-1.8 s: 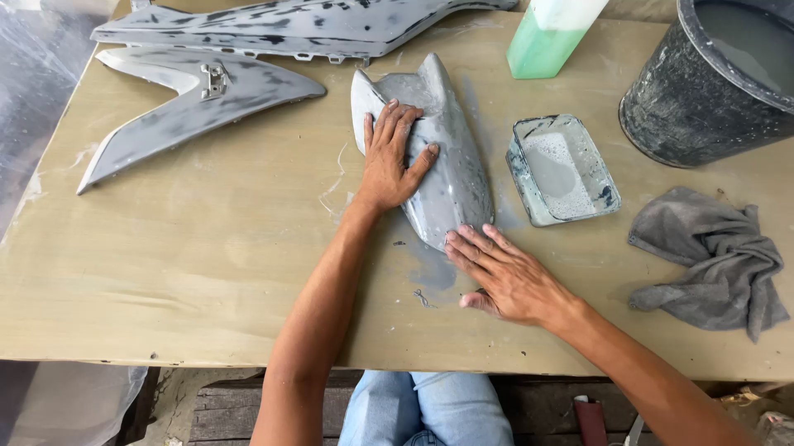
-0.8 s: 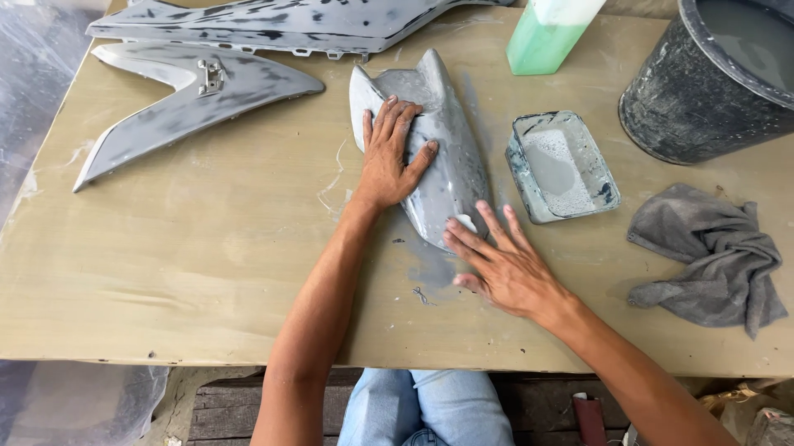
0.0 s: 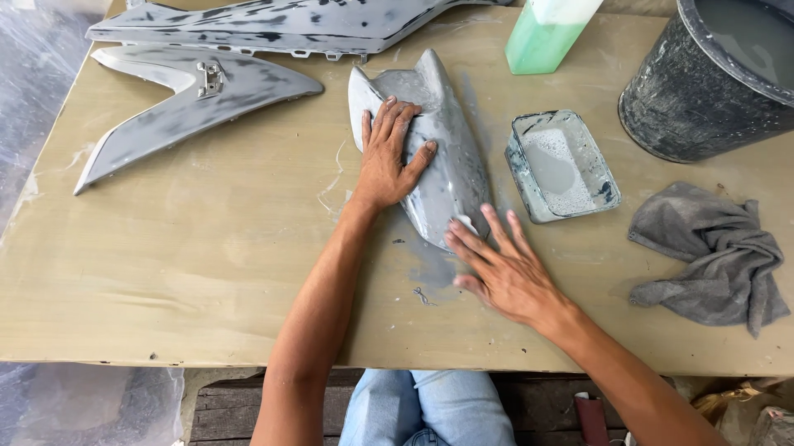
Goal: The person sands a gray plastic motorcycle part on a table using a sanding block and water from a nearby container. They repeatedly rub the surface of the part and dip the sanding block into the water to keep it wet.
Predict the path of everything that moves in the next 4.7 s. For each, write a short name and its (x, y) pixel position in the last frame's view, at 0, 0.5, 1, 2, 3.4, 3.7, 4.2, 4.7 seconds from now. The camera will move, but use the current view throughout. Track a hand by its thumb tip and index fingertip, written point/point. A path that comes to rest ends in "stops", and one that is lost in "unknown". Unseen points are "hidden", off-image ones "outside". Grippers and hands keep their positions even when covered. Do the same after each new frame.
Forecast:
left hand: (435, 145)/(422, 107) (436, 145)/(423, 107) (437, 144)/(423, 107) (440, 151)/(422, 114) (461, 138)/(422, 118) (465, 142)/(429, 109) (459, 142)/(428, 108) (445, 137)/(428, 108)
right hand: (456, 282)/(446, 236) (458, 282)/(448, 236) (458, 287)/(447, 242) (465, 280)/(449, 237) (472, 237)/(463, 232) (459, 216)/(456, 208) (447, 214)/(462, 211) (449, 221)/(465, 214)

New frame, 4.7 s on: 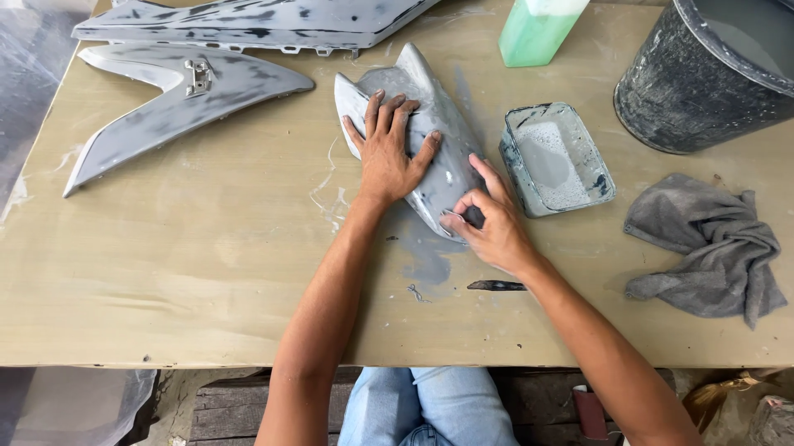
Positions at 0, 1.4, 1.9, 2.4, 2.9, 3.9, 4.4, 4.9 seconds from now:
small folded sandpaper piece: (449, 219) (462, 239) (458, 235) (448, 221) (435, 207) (440, 195) (463, 230) (473, 235)
right hand: (443, 220)/(459, 213) (455, 237)/(472, 228) (453, 232)/(468, 227) (445, 220)/(459, 216) (429, 205)/(447, 200) (438, 190)/(454, 188) (459, 227)/(473, 223) (466, 234)/(481, 226)

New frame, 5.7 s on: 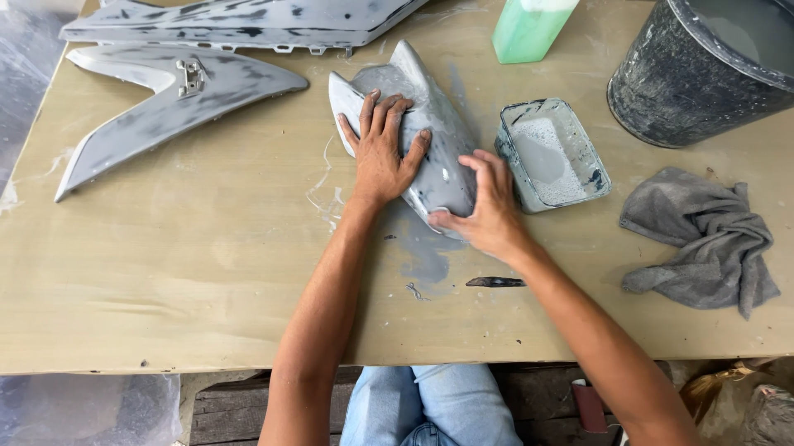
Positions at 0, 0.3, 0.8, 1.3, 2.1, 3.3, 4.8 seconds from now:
small folded sandpaper piece: (439, 218) (462, 229) (452, 228) (431, 224) (431, 219) (435, 224) (448, 232)
right hand: (429, 218)/(462, 158) (450, 238)/(462, 162) (439, 233)/(459, 160) (424, 222)/(457, 157) (424, 218)/(456, 157) (426, 225)/(452, 165) (441, 233)/(459, 223)

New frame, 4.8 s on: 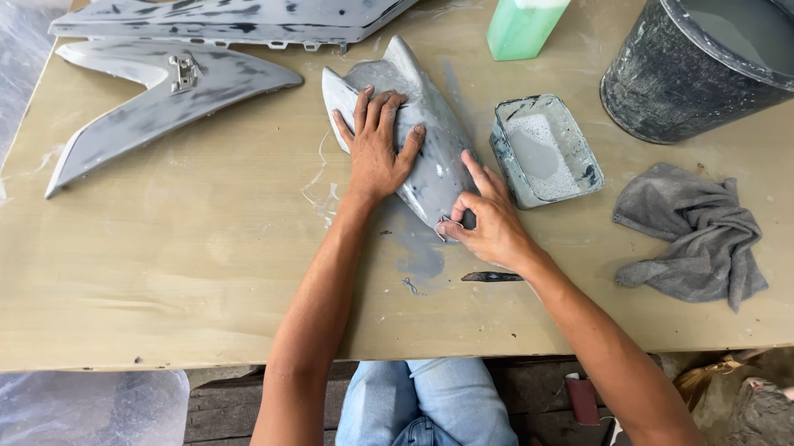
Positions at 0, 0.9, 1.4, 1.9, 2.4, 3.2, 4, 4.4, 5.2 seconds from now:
small folded sandpaper piece: (445, 228) (433, 217) (431, 213) (439, 224) (447, 226) (447, 227) (444, 228) (443, 226) (434, 222)
right hand: (438, 230)/(457, 219) (428, 214)/(448, 213) (427, 211)/(448, 210) (433, 223)/(454, 218) (443, 226)/(463, 219) (443, 228)/(462, 220) (439, 229)/(457, 220) (438, 227)/(457, 218) (426, 222)/(454, 217)

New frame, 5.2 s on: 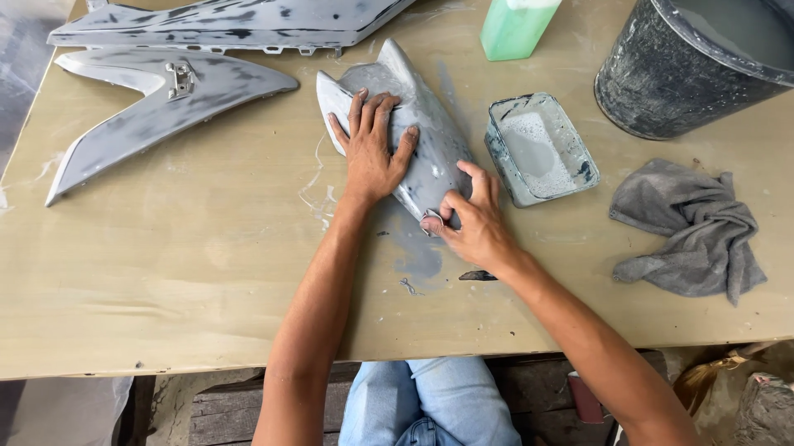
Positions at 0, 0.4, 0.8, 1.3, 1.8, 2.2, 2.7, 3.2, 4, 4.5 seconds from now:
small folded sandpaper piece: (431, 222) (440, 221) (458, 227) (450, 218) (441, 209) (442, 214) (433, 210) (423, 209) (465, 229) (463, 227)
right hand: (423, 222)/(450, 217) (431, 224)/(459, 219) (447, 231)/(472, 206) (436, 220)/(463, 164) (429, 210)/(463, 163) (426, 217)/(461, 162) (422, 211)/(461, 161) (414, 209)/(458, 160) (452, 240)/(463, 169) (449, 239)/(461, 167)

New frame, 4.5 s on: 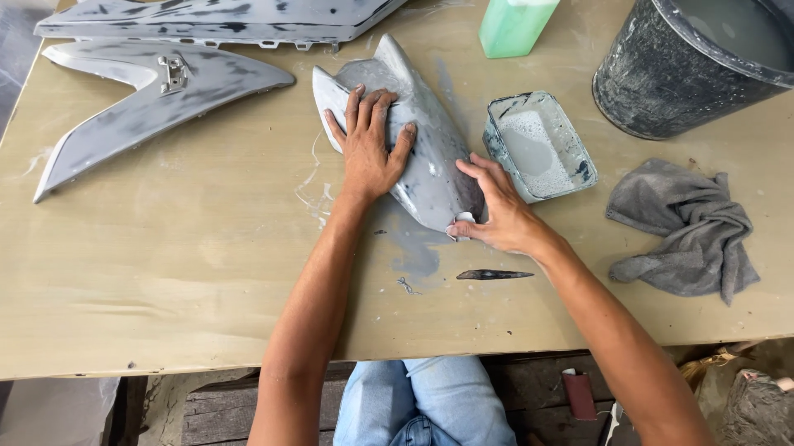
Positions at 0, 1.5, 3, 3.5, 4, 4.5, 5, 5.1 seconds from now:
small folded sandpaper piece: (462, 224) (448, 225) (435, 232) (440, 234) (457, 240) (469, 247) (447, 239) (447, 239)
right hand: (448, 236)/(459, 164) (426, 228)/(455, 160) (427, 232)/(437, 223) (431, 242)/(446, 162) (451, 243)/(451, 234) (461, 240)/(461, 238) (454, 240)/(451, 233) (455, 241)/(452, 233)

